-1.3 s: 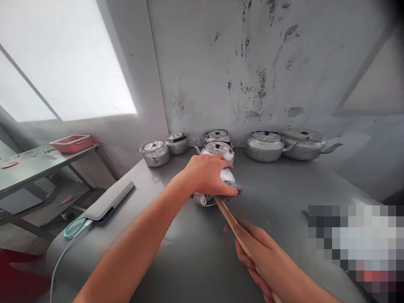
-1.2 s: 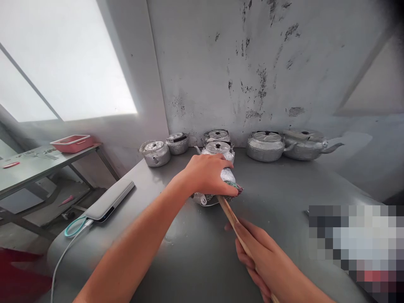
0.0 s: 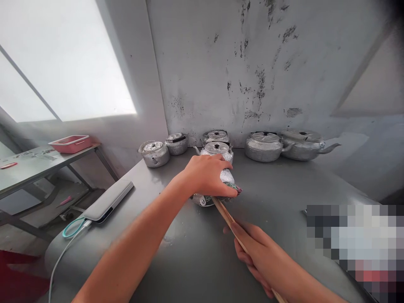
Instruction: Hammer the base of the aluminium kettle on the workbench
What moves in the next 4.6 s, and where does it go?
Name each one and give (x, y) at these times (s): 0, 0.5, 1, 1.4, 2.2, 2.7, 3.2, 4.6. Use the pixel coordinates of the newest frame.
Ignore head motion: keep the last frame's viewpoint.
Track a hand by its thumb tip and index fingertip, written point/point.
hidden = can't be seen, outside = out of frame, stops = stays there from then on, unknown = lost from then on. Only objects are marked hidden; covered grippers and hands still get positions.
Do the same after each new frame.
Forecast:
left hand: (240, 193)/(234, 171) (242, 194)/(234, 171) (247, 198)/(236, 173) (245, 195)/(236, 174) (246, 195)/(236, 174) (245, 194)/(235, 173) (245, 195)/(236, 173) (249, 204)/(240, 176)
right hand: (230, 220)/(225, 233) (233, 221)/(227, 232) (233, 226)/(226, 236) (233, 221)/(225, 229) (234, 220)/(226, 229) (233, 221)/(227, 230) (233, 219)/(227, 231) (236, 222)/(236, 242)

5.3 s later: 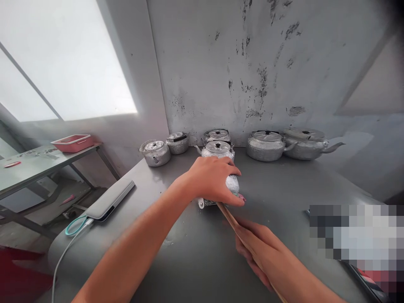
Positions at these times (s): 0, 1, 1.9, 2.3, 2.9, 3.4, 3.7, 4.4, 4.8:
lidless aluminium kettle with wrapped handle: (217, 187) (216, 187) (216, 186) (215, 185) (195, 172) (202, 188) (203, 189) (208, 191) (207, 191)
wooden-handled hammer: (242, 236) (238, 236) (242, 236) (241, 236) (240, 219) (260, 219) (260, 222) stops
left hand: (246, 202)/(241, 178) (247, 201)/(241, 177) (246, 199)/(241, 176) (245, 198)/(239, 175) (199, 159)/(203, 152) (201, 161)/(202, 171) unknown
right hand: (236, 223)/(230, 237) (233, 223)/(230, 239) (234, 218)/(229, 230) (236, 218)/(231, 231) (237, 227)/(240, 236) (246, 205)/(237, 203) (246, 206)/(238, 204) (255, 201)/(240, 204) (254, 202)/(240, 205)

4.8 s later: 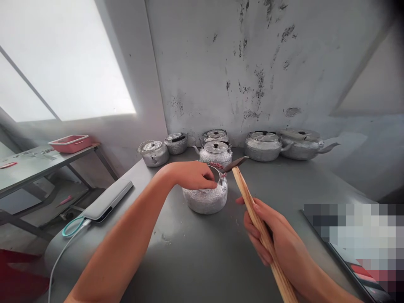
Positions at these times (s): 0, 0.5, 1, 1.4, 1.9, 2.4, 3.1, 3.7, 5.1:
lidless aluminium kettle with wrapped handle: (205, 190) (205, 190) (205, 191) (204, 191) (203, 192) (202, 193) (201, 194) (198, 187) (193, 188)
left hand: (217, 187)/(206, 192) (218, 186)/(211, 191) (216, 187)/(206, 191) (215, 187)/(207, 191) (213, 190)/(206, 193) (209, 192)/(201, 195) (225, 183)/(214, 185) (215, 188)/(201, 189) (204, 191)/(194, 186)

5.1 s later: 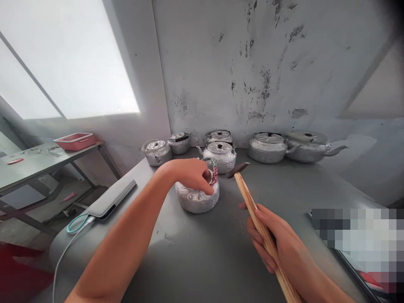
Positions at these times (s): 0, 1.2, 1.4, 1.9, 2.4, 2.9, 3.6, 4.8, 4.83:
lidless aluminium kettle with wrapped handle: (198, 189) (199, 184) (202, 185) (203, 181) (202, 180) (205, 192) (206, 193) (210, 185) (210, 185)
wooden-handled hammer: (260, 226) (261, 225) (261, 225) (265, 223) (264, 224) (263, 223) (263, 224) (241, 234) (241, 234)
left hand: (208, 192)/(198, 186) (209, 191)/(197, 186) (201, 190)/(198, 188) (184, 181)/(201, 180) (188, 168)/(187, 164) (189, 173)/(193, 168) (189, 175)/(194, 172) (232, 206)/(233, 162) (234, 207)/(233, 162)
right hand: (253, 205)/(240, 207) (254, 205)/(240, 207) (255, 206)/(241, 206) (258, 204)/(245, 205) (258, 204)/(244, 205) (256, 204)/(243, 206) (258, 205)/(244, 207) (234, 226)/(235, 247) (234, 225)/(236, 247)

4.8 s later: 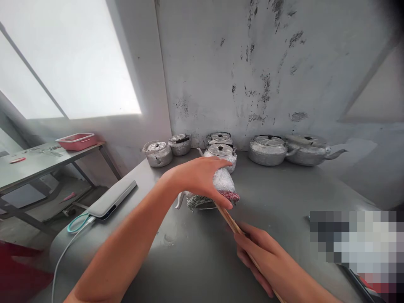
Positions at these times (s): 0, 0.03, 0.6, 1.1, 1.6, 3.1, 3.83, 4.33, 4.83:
lidless aluminium kettle with wrapped handle: (210, 187) (210, 187) (214, 188) (214, 188) (212, 188) (219, 190) (214, 188) (197, 195) (196, 198)
wooden-handled hammer: (241, 236) (241, 236) (240, 240) (238, 239) (245, 238) (252, 238) (249, 237) (236, 233) (239, 232)
left hand: (232, 208)/(233, 164) (234, 209)/(233, 164) (247, 216)/(236, 172) (246, 217)/(234, 172) (243, 212)/(232, 169) (247, 208)/(236, 176) (232, 198)/(231, 165) (204, 168)/(204, 178) (204, 169)/(204, 178)
right hand: (233, 227)/(235, 248) (234, 227)/(235, 249) (234, 222)/(230, 238) (233, 223)/(233, 241) (238, 227)/(237, 243) (240, 219)/(235, 231) (241, 225)/(235, 229) (234, 240)/(226, 245) (236, 234)/(227, 241)

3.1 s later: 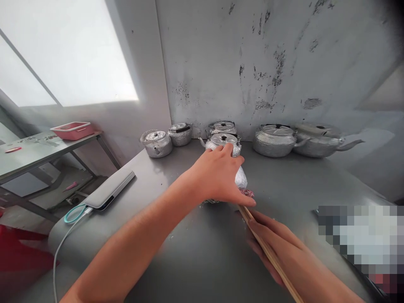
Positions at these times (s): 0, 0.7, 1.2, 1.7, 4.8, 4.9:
lidless aluminium kettle with wrapped handle: (222, 182) (217, 180) (198, 188) (197, 190) (210, 169) (210, 170)
wooden-handled hammer: (258, 233) (254, 232) (241, 229) (244, 228) hidden (238, 213)
left hand: (255, 202)/(242, 167) (238, 191)/(236, 156) (207, 159)/(206, 169) (206, 159)/(206, 169) (233, 183)/(227, 153) (232, 185)/(228, 154)
right hand: (246, 214)/(239, 224) (246, 219)/(239, 223) (240, 238)/(230, 240) (242, 231)/(230, 236) unknown

